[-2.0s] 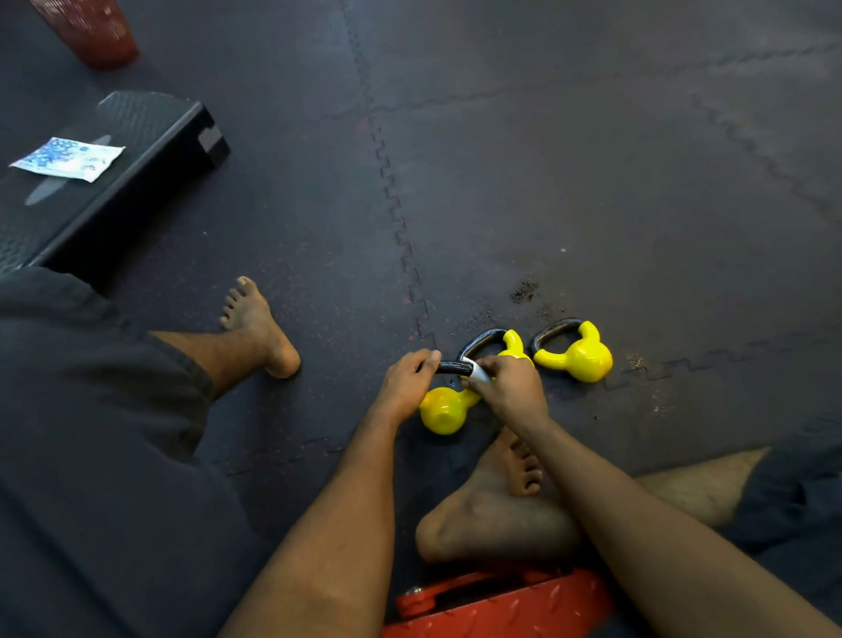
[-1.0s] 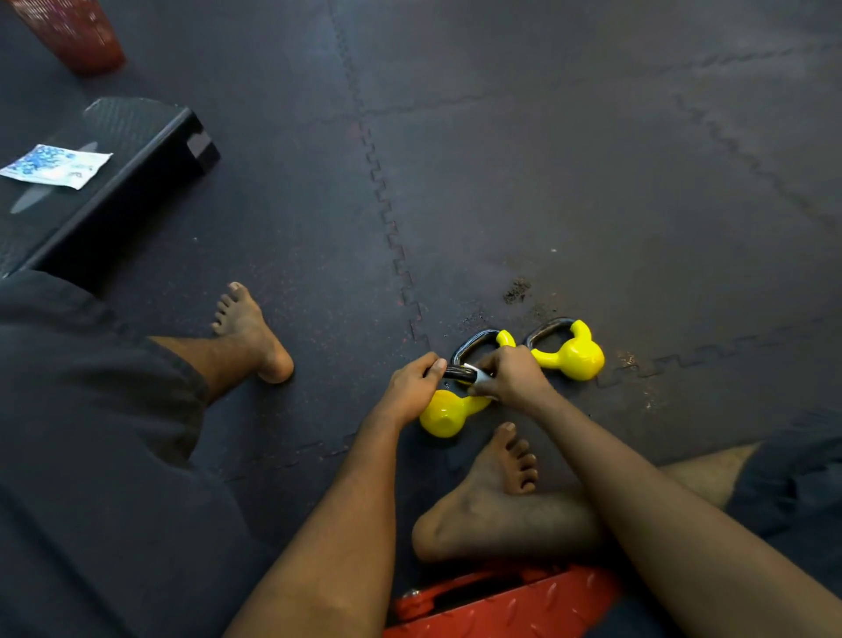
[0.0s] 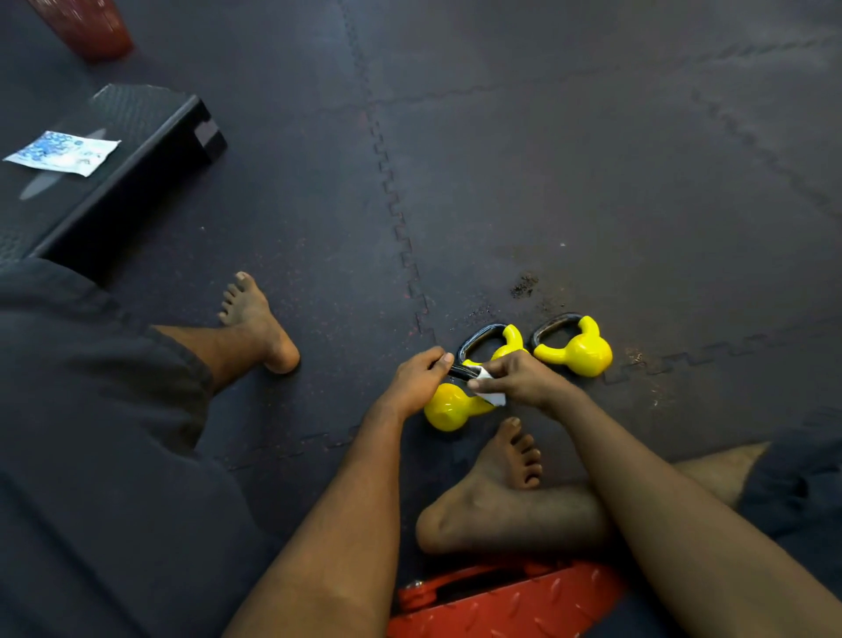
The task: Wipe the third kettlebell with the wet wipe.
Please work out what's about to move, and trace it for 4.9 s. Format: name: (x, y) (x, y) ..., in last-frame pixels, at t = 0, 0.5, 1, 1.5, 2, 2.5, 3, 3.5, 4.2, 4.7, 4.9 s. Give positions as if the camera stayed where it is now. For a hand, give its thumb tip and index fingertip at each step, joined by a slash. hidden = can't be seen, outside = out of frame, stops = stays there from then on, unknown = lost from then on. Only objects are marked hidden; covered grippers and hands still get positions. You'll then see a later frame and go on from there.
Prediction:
white wet wipe: (488, 388) (481, 389) (473, 371) (458, 352) (476, 354) (473, 358) (483, 361) (449, 354) (463, 384) (456, 360) (457, 372)
left hand: (450, 359)/(444, 377) (435, 352)/(442, 373) (437, 350)/(440, 372) (443, 347)/(449, 371) (438, 356)/(445, 376) (442, 363)/(437, 374) (457, 361)/(448, 372) (431, 358)/(433, 375) (431, 365)/(436, 379) (421, 363)/(426, 376) (421, 365)/(428, 376)
right hand: (468, 389)/(472, 390) (463, 376)/(464, 395) (468, 356)/(473, 381) (469, 360)/(466, 355) (484, 354)/(482, 358) (481, 353)/(480, 365) (489, 356)/(487, 370) (460, 362)/(454, 352) (459, 361)/(466, 377) (441, 358)/(449, 363) (440, 363)/(465, 379)

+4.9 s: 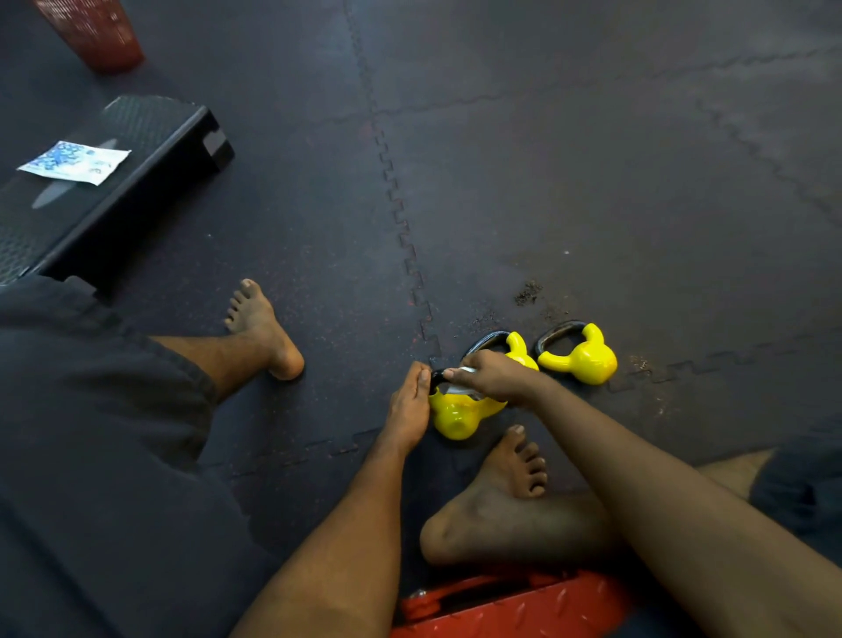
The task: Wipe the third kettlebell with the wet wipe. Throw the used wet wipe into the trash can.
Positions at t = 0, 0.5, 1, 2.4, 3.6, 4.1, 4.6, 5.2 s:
yellow kettlebell with black handle: (458, 410) (457, 408) (455, 410) (448, 404) (436, 387) stops
white wet wipe: (462, 379) (454, 366) (452, 368) (458, 352) (446, 343) (486, 299) (472, 219) (436, 6)
left hand: (426, 372)/(433, 383) (425, 372)/(430, 385) (425, 369)/(431, 383) (418, 369)/(422, 385) (403, 350)/(404, 352) (457, 286)/(466, 286) (453, 208)/(456, 211) outside
right hand: (445, 370)/(470, 386) (440, 373)/(453, 375) (440, 374)/(455, 373) (466, 373)/(459, 351) (447, 340)/(464, 345) (478, 292)/(500, 283) (478, 213)/(483, 216) (452, 10)/(454, 2)

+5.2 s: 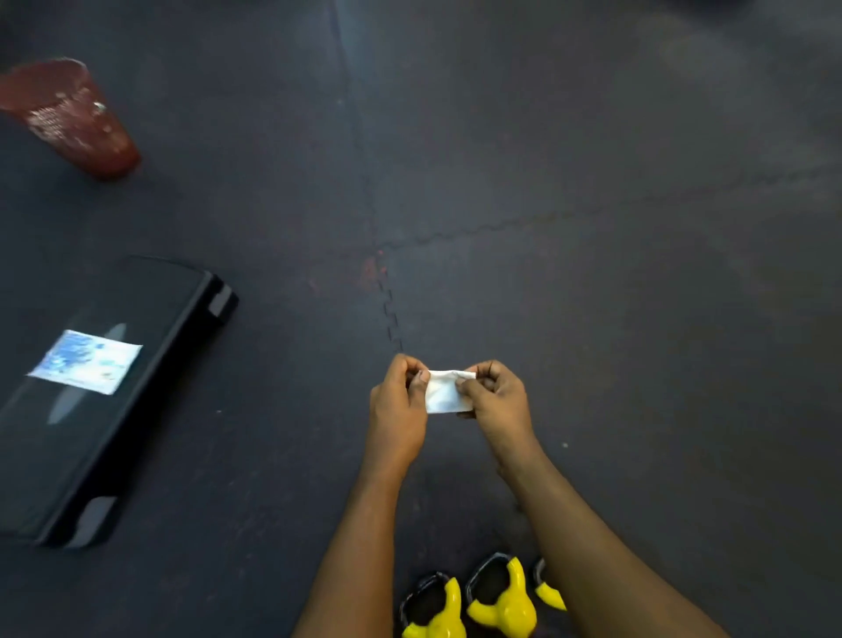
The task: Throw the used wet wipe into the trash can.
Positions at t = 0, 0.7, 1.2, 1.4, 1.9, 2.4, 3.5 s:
white wet wipe: (449, 391) hidden hidden outside outside outside outside

